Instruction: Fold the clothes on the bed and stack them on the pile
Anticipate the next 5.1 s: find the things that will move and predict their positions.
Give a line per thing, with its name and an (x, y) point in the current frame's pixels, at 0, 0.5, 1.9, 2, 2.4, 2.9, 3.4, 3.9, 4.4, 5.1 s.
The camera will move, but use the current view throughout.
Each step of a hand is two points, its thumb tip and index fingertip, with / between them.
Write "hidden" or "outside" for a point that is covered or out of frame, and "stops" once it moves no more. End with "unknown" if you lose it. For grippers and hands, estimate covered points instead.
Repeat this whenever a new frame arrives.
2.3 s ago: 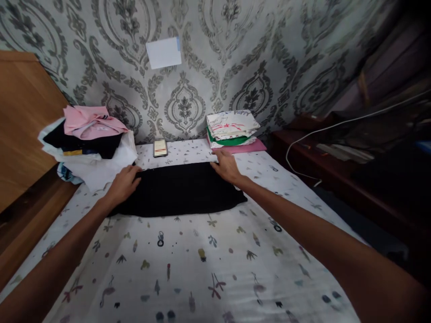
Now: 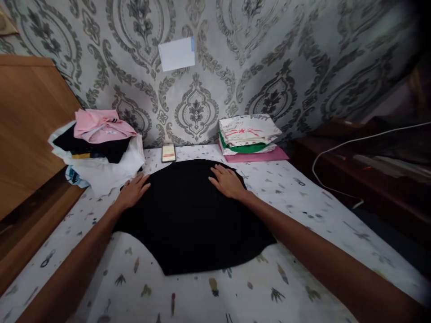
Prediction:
black sleeveless top: (189, 214) (192, 217) (185, 217) (182, 210) (182, 211) (180, 217) (179, 221) (187, 216) (186, 218) (181, 218)
left hand: (148, 184)/(148, 176) (197, 170)/(201, 167) (225, 193)/(227, 181) (227, 216)/(230, 201) (242, 263)/(244, 253) (241, 255)/(243, 251) (244, 261)/(248, 262) (217, 279)/(225, 247) (171, 287)/(183, 249) (161, 273)/(167, 269)
right hand: (210, 177)/(209, 170) (236, 171)/(233, 167) (233, 178)/(228, 175) (233, 197)/(228, 194) (261, 239)/(270, 244) (267, 243)/(269, 229) (266, 249)/(272, 246) (260, 243)/(255, 230) (240, 274)/(229, 238) (271, 261)/(266, 260)

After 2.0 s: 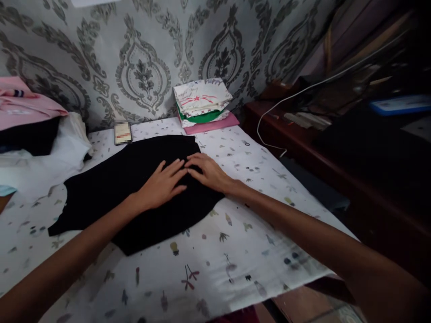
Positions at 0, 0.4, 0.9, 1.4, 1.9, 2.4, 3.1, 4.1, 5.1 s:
black sleeveless top: (140, 189) (136, 191) (132, 197) (129, 201) (142, 195) (142, 196) (131, 198) (139, 177) (136, 178)
left hand: (185, 185)/(189, 170) (197, 220)/(200, 212) (196, 214)/(198, 210) (197, 219)/(202, 218) (174, 241)/(182, 212) (135, 261)/(143, 225) (118, 254)/(126, 248) (126, 187)/(126, 181) (115, 202)/(120, 187)
right hand: (190, 166)/(185, 164) (213, 197)/(220, 199) (214, 199)/(217, 187) (211, 204)/(219, 200) (211, 200)/(209, 190) (197, 229)/(187, 203) (218, 212)/(214, 213) (202, 166)/(200, 158) (196, 170)/(191, 165)

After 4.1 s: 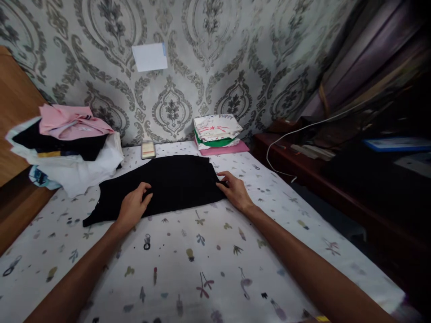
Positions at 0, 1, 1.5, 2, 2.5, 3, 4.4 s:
black sleeveless top: (162, 186) (160, 186) (169, 188) (169, 189) (166, 189) (164, 190) (149, 192)
left hand: (150, 193)/(150, 188) (141, 204)/(144, 193) (157, 159)/(161, 159) (152, 167)/(155, 166) (156, 181)/(157, 181) (163, 184)/(158, 173) (190, 176)/(195, 176)
right hand: (217, 182)/(215, 175) (211, 185)/(206, 181) (198, 158)/(195, 156) (205, 159)/(201, 157) (210, 171)/(204, 172) (185, 179)/(185, 170) (216, 179)/(216, 179)

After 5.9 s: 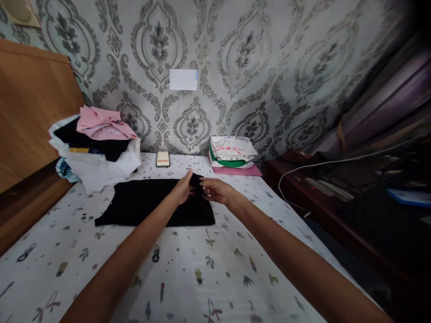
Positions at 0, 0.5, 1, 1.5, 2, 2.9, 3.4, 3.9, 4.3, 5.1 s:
black sleeveless top: (160, 201) (154, 201) (157, 202) (154, 201) (154, 203) (153, 202) (149, 201) (133, 204) (124, 199) (132, 200)
left hand: (192, 168)/(200, 175) (192, 184)/(190, 181) (194, 184)/(192, 180) (171, 184)/(167, 179) (163, 182)/(161, 173) (178, 195)/(173, 184) (176, 189)/(177, 182) (129, 179)/(133, 188) (125, 186)/(124, 184) (152, 184)/(155, 178)
right hand: (200, 185)/(199, 180) (190, 189)/(190, 181) (201, 212)/(191, 205) (172, 214)/(164, 207) (167, 214)/(164, 207) (185, 197)/(188, 195) (177, 185)/(179, 180) (123, 197)/(125, 191) (122, 208)/(118, 201) (105, 233)/(107, 215)

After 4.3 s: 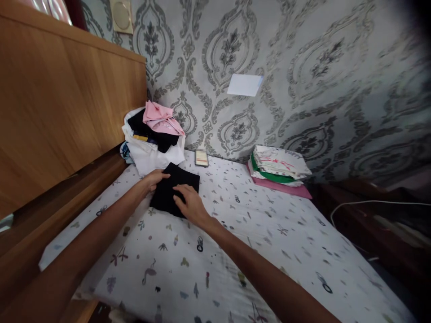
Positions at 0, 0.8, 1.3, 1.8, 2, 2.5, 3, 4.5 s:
black sleeveless top: (175, 188) (178, 191) (178, 191) (178, 191) (176, 191) (191, 195) (204, 197) (288, 157)
left hand: (175, 177)/(173, 175) (195, 180)/(195, 176) (202, 174)/(196, 174) (188, 173)/(182, 173) (182, 176)/(177, 174) (182, 177)/(176, 179) (196, 183)/(191, 186) unknown
right hand: (176, 196)/(172, 189) (160, 214)/(160, 199) (161, 215)/(159, 200) (192, 199)/(191, 193) (187, 202)/(194, 206) (216, 190)/(214, 189) (216, 205)/(216, 200) (309, 158)/(306, 153)

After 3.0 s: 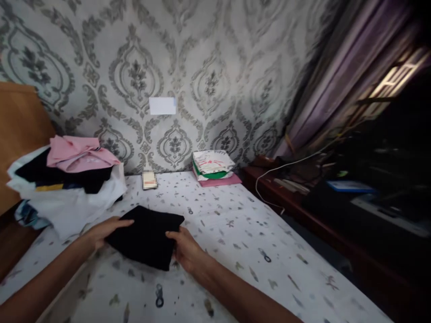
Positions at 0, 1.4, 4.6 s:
black sleeveless top: (146, 235) (216, 157) (236, 171)
right hand: (165, 234)/(166, 226) (229, 154)/(226, 150) unknown

